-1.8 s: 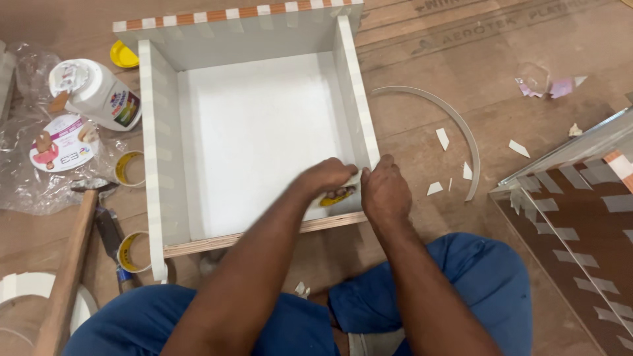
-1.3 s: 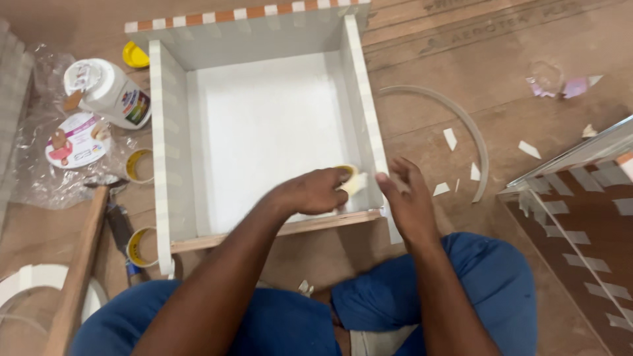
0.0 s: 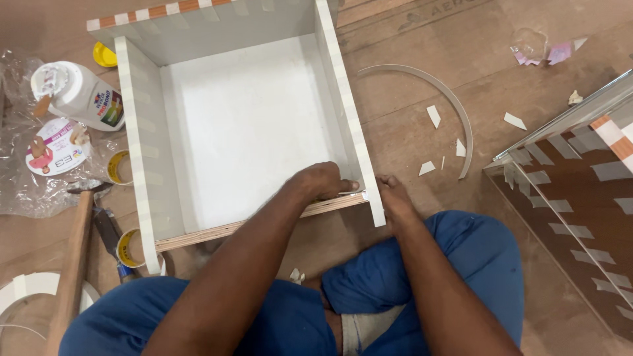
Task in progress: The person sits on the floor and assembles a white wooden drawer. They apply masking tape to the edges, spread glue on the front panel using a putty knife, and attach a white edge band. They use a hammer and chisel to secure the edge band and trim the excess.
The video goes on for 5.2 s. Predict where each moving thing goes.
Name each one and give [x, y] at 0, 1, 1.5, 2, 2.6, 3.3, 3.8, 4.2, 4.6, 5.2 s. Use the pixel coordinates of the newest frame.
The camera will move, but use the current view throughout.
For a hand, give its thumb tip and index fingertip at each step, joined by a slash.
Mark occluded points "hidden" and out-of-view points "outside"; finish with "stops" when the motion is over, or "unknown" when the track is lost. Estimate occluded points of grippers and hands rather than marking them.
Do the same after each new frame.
cream masking tape roll with yellow core: hidden [299, 189] [256, 128] [257, 112] stops
glue-coated putty knife: [46, 95] [46, 95] [46, 95] [50, 96] [40, 108] [29, 121] [50, 115] [112, 110] [175, 216] [169, 230]
left hand: [357, 188]/[328, 192] [333, 183]/[330, 184] [271, 147]/[260, 143] [44, 100]/[37, 113] [29, 92]/[29, 91] outside/[6, 129] [28, 123]/[38, 126] [100, 154]/[103, 147] [167, 235]/[178, 237] [181, 247]/[157, 237]
right hand: [373, 175]/[368, 179] [364, 176]/[372, 155] [359, 189]/[375, 147] [270, 239]/[266, 203] [260, 227]/[269, 195] [260, 225]/[274, 197] [264, 217]/[277, 189] [256, 213]/[269, 184] [274, 192]/[278, 172] [288, 206]/[290, 186]

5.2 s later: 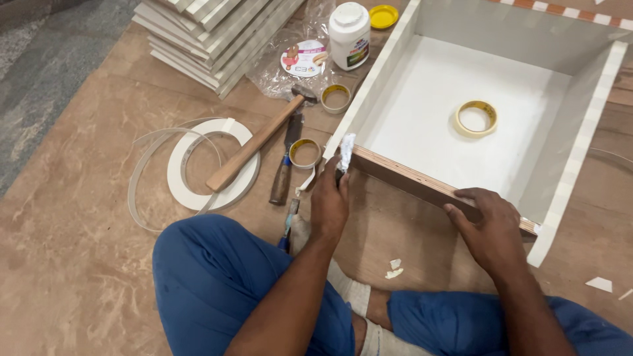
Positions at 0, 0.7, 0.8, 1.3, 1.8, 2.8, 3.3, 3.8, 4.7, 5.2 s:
glue-coated putty knife: [344, 158] [359, 168] [366, 173] [344, 161] [342, 157] [358, 166] [371, 180] [380, 177] [385, 168] [356, 169]
left hand: [345, 175]/[337, 156] [355, 190]/[351, 170] [359, 193]/[357, 174] [339, 178]/[335, 159] [338, 172]/[334, 154] [354, 174]/[352, 162] [358, 194]/[357, 180] [365, 190]/[366, 177] [376, 189]/[372, 174] [348, 185]/[345, 172]
right hand: [448, 208]/[459, 195] [447, 206]/[459, 193] [449, 206]/[459, 193] [447, 208]/[456, 195] [447, 210]/[457, 197] [446, 207]/[456, 197] [447, 209]/[458, 198] [458, 203]/[467, 193] [468, 201]/[474, 193] [517, 195]/[523, 189]

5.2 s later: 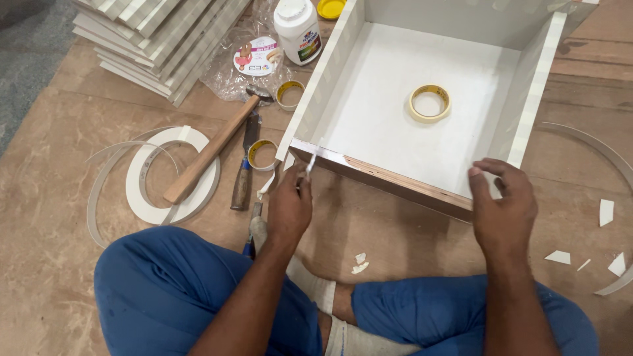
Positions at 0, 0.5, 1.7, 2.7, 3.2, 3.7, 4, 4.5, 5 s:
glue-coated putty knife: [311, 163] [362, 173] [399, 211] [409, 212] [400, 194] [385, 202] [397, 190] [352, 190] [420, 206]
left hand: [309, 179]/[306, 166] [363, 196]/[356, 178] [386, 230]/[382, 209] [403, 239]/[399, 220] [392, 207]/[387, 198] [371, 219]/[369, 214] [384, 205]/[382, 202] [352, 201]/[341, 188] [419, 228]/[412, 213]
right hand: [473, 171]/[479, 164] [492, 168]/[496, 164] [522, 169]/[517, 166] [529, 167]/[524, 163] stops

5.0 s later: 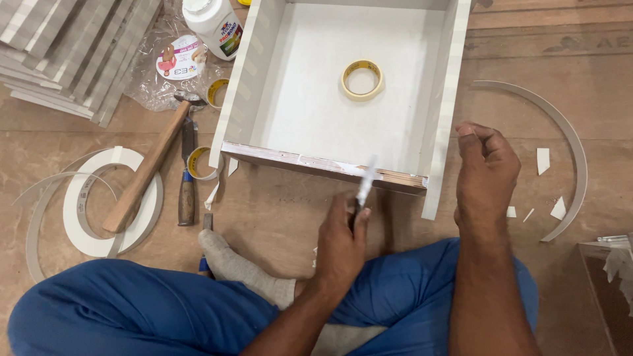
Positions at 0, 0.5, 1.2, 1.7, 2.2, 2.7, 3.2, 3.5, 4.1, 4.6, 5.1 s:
glue-coated putty knife: [364, 188] [323, 186] [393, 212] [410, 205] [388, 205] [394, 214] [371, 201] [402, 204] [403, 210] [397, 206] [405, 202]
left hand: [365, 212]/[357, 197] [330, 210]/[323, 199] [383, 237]/[374, 217] [410, 234]/[396, 212] [388, 234]/[377, 216] [386, 244]/[383, 223] [380, 235]/[369, 216] [407, 239]/[394, 219] [401, 247]/[390, 232] [394, 240]/[385, 224] [404, 233]/[394, 218]
right hand: [464, 132]/[459, 128] [471, 129]/[465, 126] [480, 128]/[471, 126] [486, 128]/[475, 124] stops

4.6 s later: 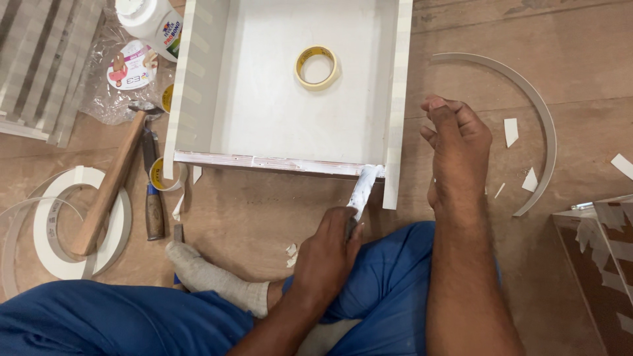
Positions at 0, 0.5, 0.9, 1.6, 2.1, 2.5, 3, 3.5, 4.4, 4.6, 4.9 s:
glue-coated putty knife: [361, 194] [367, 190] [350, 189] [364, 207] [333, 176] [322, 181] [312, 177] [312, 192] [329, 190] [336, 192] [262, 174]
left hand: [361, 229]/[351, 214] [367, 221]/[357, 207] [354, 223]/[342, 209] [364, 238]/[356, 226] [343, 209]/[331, 196] [331, 213]/[321, 201] [318, 208]/[308, 195] [314, 218]/[305, 206] [325, 213]/[322, 204] [331, 212]/[326, 206] [271, 198]/[259, 184]

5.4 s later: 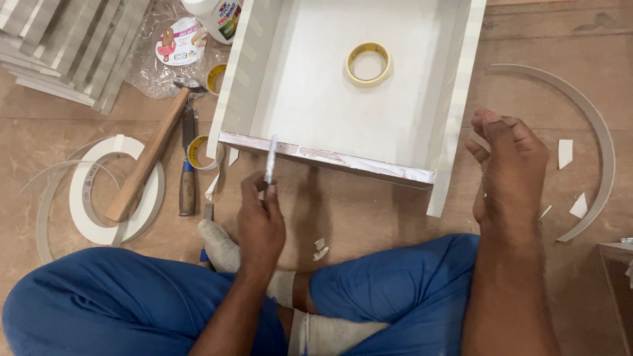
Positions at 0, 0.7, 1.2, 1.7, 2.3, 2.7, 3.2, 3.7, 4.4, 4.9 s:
glue-coated putty knife: [270, 164] [282, 166] [304, 175] [257, 145] [247, 158] [296, 170] [322, 178] [365, 195] [226, 154] [225, 156]
left hand: [281, 192]/[277, 180] [284, 188]/[277, 177] [297, 193]/[293, 185] [255, 168]/[251, 154] [244, 177]/[242, 167] [297, 196]/[293, 181] [314, 203]/[313, 188] [358, 215]/[356, 202] [231, 171]/[224, 163] [231, 177]/[221, 168]

